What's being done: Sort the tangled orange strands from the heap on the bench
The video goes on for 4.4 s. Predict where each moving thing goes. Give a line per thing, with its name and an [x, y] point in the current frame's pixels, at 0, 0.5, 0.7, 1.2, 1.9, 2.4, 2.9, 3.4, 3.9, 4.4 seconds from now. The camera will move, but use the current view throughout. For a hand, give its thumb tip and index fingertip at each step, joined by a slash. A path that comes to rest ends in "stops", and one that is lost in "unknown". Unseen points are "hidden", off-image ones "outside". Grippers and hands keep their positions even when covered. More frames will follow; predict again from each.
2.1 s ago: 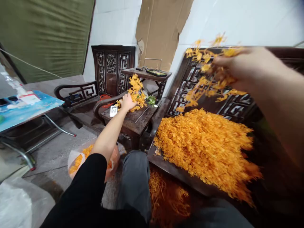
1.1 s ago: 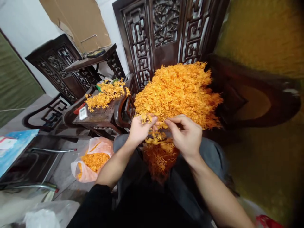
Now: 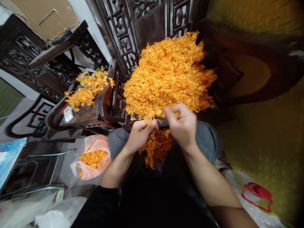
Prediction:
orange branching sprig: [149, 139] [151, 141] [151, 143] [144, 148] [141, 147] [141, 142] [147, 119] [148, 121] [142, 117] [138, 121]
left hand: [155, 121]/[153, 132] [159, 125]/[155, 137] [161, 126]/[154, 137] [153, 131]/[143, 140] [157, 137]/[150, 145] [148, 121]/[148, 127] [141, 111]/[146, 106] [138, 107]/[143, 102] [125, 102]/[129, 97] [109, 99]/[118, 103]
right hand: [170, 106]/[171, 111] [160, 115]/[155, 117] [159, 114]/[163, 125] [172, 110]/[168, 110] [161, 125]/[151, 118] [194, 97]/[187, 101] [149, 125]/[146, 117] [154, 129]/[148, 121] [152, 150]/[144, 147] [164, 135]/[163, 139]

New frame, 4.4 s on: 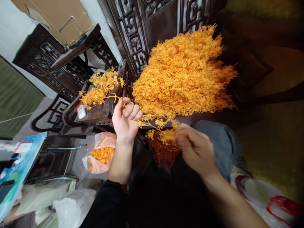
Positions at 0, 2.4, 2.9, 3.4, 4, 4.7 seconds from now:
orange branching sprig: [148, 119] [151, 133] [155, 134] [153, 126] [159, 124] [141, 136]
left hand: [120, 97]/[129, 101] [151, 113]/[148, 119] [160, 118]/[156, 124] [163, 126]/[157, 132] [165, 133]/[157, 138] [147, 134]/[142, 139]
right hand: [175, 134]/[173, 138] [156, 126]/[156, 129] [164, 114]/[162, 111] [163, 108]/[161, 108] [158, 104]/[160, 115] [168, 75]/[174, 81]

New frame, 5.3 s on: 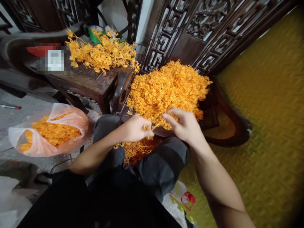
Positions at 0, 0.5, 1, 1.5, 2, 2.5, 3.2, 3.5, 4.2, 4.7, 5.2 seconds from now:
orange branching sprig: [145, 133] [144, 134] [147, 137] [140, 125] [141, 125] [137, 121] [151, 136] [161, 149] [153, 122] [154, 127] [146, 120]
left hand: [154, 132]/[149, 135] [153, 136]/[156, 113] [154, 123]/[159, 113] [145, 104]/[141, 102] [150, 112]/[147, 106] [141, 99]/[142, 101] [128, 120]/[126, 109] [136, 136]/[139, 128] [158, 127]/[153, 122] [150, 121]/[145, 121] [146, 117]/[143, 114]
right hand: [158, 117]/[160, 121] [158, 126]/[155, 124] [164, 123]/[162, 123] [173, 147]/[169, 147] [199, 80]/[198, 80] [219, 77]/[213, 81] [159, 132]/[157, 131] [164, 137]/[162, 137] [178, 135]/[183, 123] [172, 137]/[174, 129] [169, 138]/[171, 131]

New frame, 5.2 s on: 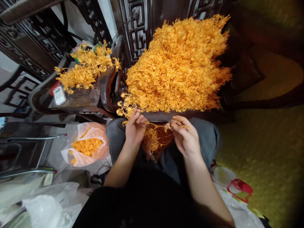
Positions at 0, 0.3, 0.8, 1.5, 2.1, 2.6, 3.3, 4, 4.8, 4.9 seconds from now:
orange branching sprig: [140, 116] [142, 117] [135, 121] [139, 124] [141, 125] [141, 128] [143, 124] [149, 123] [151, 134] [153, 133]
left hand: [139, 113]/[135, 111] [148, 116]/[146, 116] [145, 124]/[137, 129] [149, 127]/[140, 131] [150, 130]/[146, 132] [152, 133]/[144, 135] [155, 126]/[149, 126] [160, 126]/[155, 128] [163, 137]/[160, 136] [157, 144]/[155, 140]
right hand: [174, 127]/[175, 117] [175, 118]/[186, 98] [193, 91]/[194, 94] [190, 83]/[179, 86] [170, 98]/[162, 92] [184, 92]/[187, 100] [161, 124]/[159, 122] [182, 108]/[176, 101] [150, 115]/[151, 117] [160, 105]/[163, 107]

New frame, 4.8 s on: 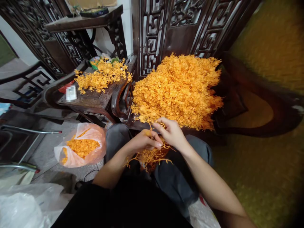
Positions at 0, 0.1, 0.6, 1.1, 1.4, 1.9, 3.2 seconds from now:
orange branching sprig: [152, 141] [154, 141] [151, 137] [155, 139] [152, 139] [150, 139] [145, 135]
left hand: [162, 145]/[160, 144] [157, 150]/[155, 147] [156, 143]/[153, 141] [161, 144]/[157, 143] [157, 144]/[153, 143] [153, 146]/[151, 145] [146, 142]/[146, 142]
right hand: [153, 123]/[153, 126] [163, 117]/[165, 119] [170, 117]/[167, 114] [180, 101]/[180, 108] [172, 107]/[168, 105] [176, 106]/[171, 114] [167, 120]/[170, 129]

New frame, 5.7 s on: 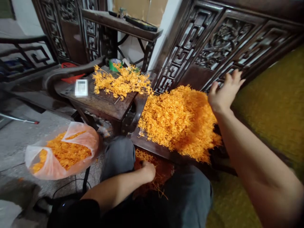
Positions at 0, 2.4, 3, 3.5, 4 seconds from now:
orange branching sprig: hidden [210, 152] [200, 154] [183, 152] [176, 140]
left hand: [156, 175]/[160, 176] [201, 126]/[191, 109] [221, 139]/[202, 141] [208, 137]/[194, 140] [188, 125]/[180, 132]
right hand: [214, 81]/[220, 73] [220, 124]/[215, 123] [218, 134]/[211, 134] [226, 116]/[218, 120] [199, 118]/[182, 120]

